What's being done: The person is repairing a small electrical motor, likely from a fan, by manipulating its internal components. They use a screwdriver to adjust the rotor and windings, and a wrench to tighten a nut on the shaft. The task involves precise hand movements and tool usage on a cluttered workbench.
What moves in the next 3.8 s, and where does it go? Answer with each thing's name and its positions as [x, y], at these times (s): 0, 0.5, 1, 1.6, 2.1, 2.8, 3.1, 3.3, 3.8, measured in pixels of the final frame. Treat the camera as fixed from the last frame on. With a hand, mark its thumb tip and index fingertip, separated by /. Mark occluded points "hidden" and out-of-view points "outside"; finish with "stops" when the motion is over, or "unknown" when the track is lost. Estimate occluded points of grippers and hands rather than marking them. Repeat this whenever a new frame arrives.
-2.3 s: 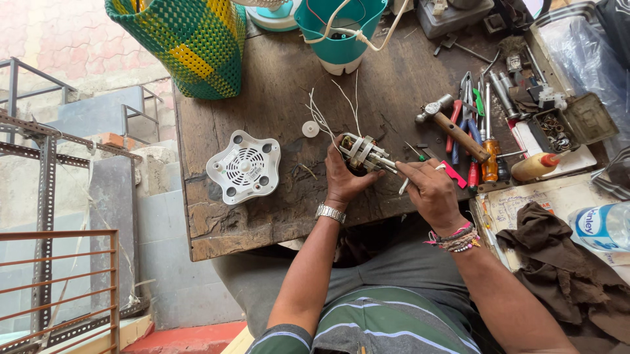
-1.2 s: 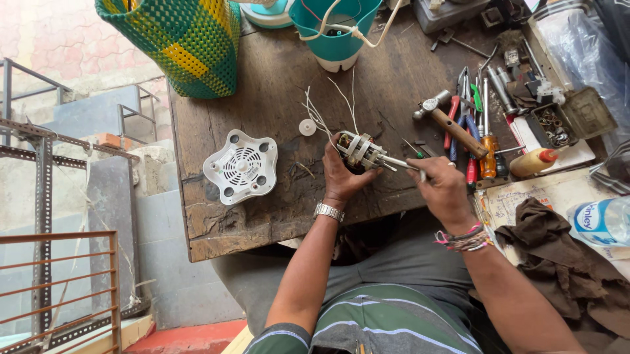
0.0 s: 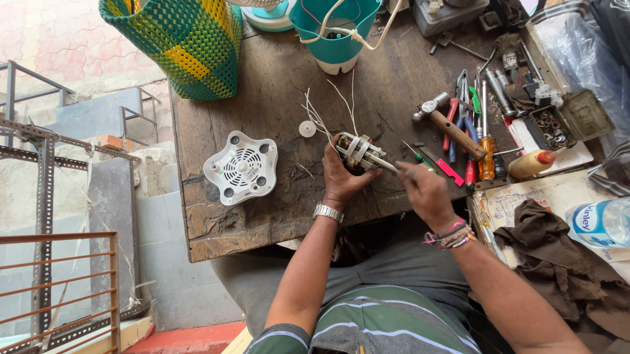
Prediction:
metal T-handle socket wrench: [396, 170] [399, 170] [397, 170] [400, 174] [419, 178] [394, 165] [396, 168] [394, 167] [401, 171]
left hand: [380, 171]/[340, 134] [381, 169]/[341, 134] [379, 170]/[338, 135] [381, 173]/[339, 136] [376, 160]/[333, 129] [334, 138]/[354, 134] [334, 137]/[361, 140] [337, 139]/[360, 139] [344, 140]/[360, 140]
right hand: [402, 173]/[400, 161] [407, 158]/[394, 164] [409, 156]/[394, 167] [410, 159]/[398, 170] [422, 187]/[421, 178] [390, 170]/[389, 157] [391, 166]/[390, 152] [396, 174]/[390, 158] [403, 172]/[400, 157]

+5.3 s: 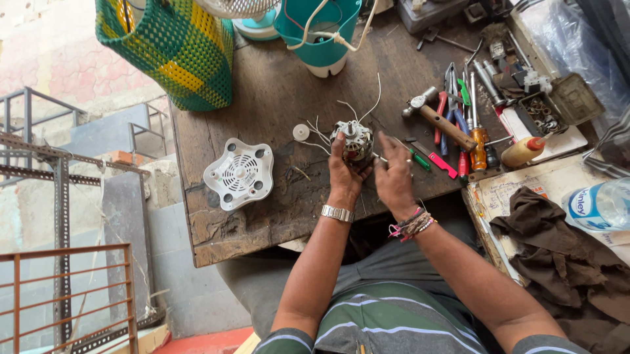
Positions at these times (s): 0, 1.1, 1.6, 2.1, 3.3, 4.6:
metal T-handle socket wrench: [388, 162] [390, 163] [391, 165] [393, 181] [367, 142] [372, 135]
right hand: [377, 164]/[376, 141] [371, 169]/[373, 143] [401, 184]/[385, 166] [408, 212]/[399, 189] [388, 125]/[373, 129] [393, 140]/[362, 118]

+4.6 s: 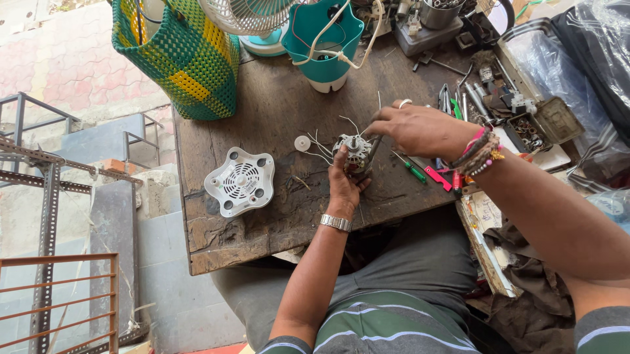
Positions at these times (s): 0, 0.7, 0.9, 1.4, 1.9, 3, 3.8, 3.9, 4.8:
small electric motor with white wires: [354, 154] [355, 154] [355, 154] [355, 154] [355, 155] [353, 157] [335, 174] [340, 172] [370, 157]
metal T-handle socket wrench: [374, 146] [369, 143] [370, 144] [372, 144] [361, 150] [361, 143] [339, 146] [336, 146] [398, 158]
left hand: [344, 150]/[356, 153] [344, 150]/[354, 153] [343, 151]/[355, 152] [342, 150]/[356, 152] [344, 151]/[356, 153] [341, 151]/[354, 151] [319, 163]/[330, 158] [324, 159]/[334, 155] [360, 142]/[367, 141]
right hand: [394, 151]/[366, 130] [373, 154]/[373, 134] [367, 146]/[377, 137] [386, 139]/[373, 136] [381, 141]/[376, 140] [375, 153]/[365, 140] [340, 154]/[338, 150] [342, 153]/[329, 142] [379, 136]/[376, 126]

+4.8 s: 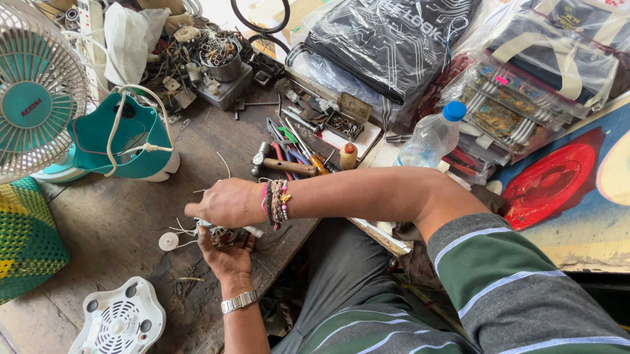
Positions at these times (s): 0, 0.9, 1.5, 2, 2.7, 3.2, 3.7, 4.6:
small electric motor with white wires: [225, 233] [224, 235] [223, 234] [219, 233] [217, 225] [226, 209] [214, 228] [202, 238]
metal T-handle socket wrench: [241, 226] [194, 200] [208, 185] [240, 233] [192, 204] [223, 177] [233, 225] [184, 214]
left hand: [202, 231]/[217, 218] [201, 231]/[219, 220] [201, 232]/[218, 220] [200, 232]/[215, 221] [200, 228]/[214, 215] [211, 211]/[230, 201] [196, 233]/[217, 220] [185, 242]/[205, 229]
right hand: [209, 221]/[203, 212] [210, 222]/[197, 215] [217, 220]/[220, 212] [224, 230]/[218, 225] [220, 215]/[181, 197] [246, 208]/[243, 198] [218, 221]/[208, 214] [213, 222]/[206, 218]

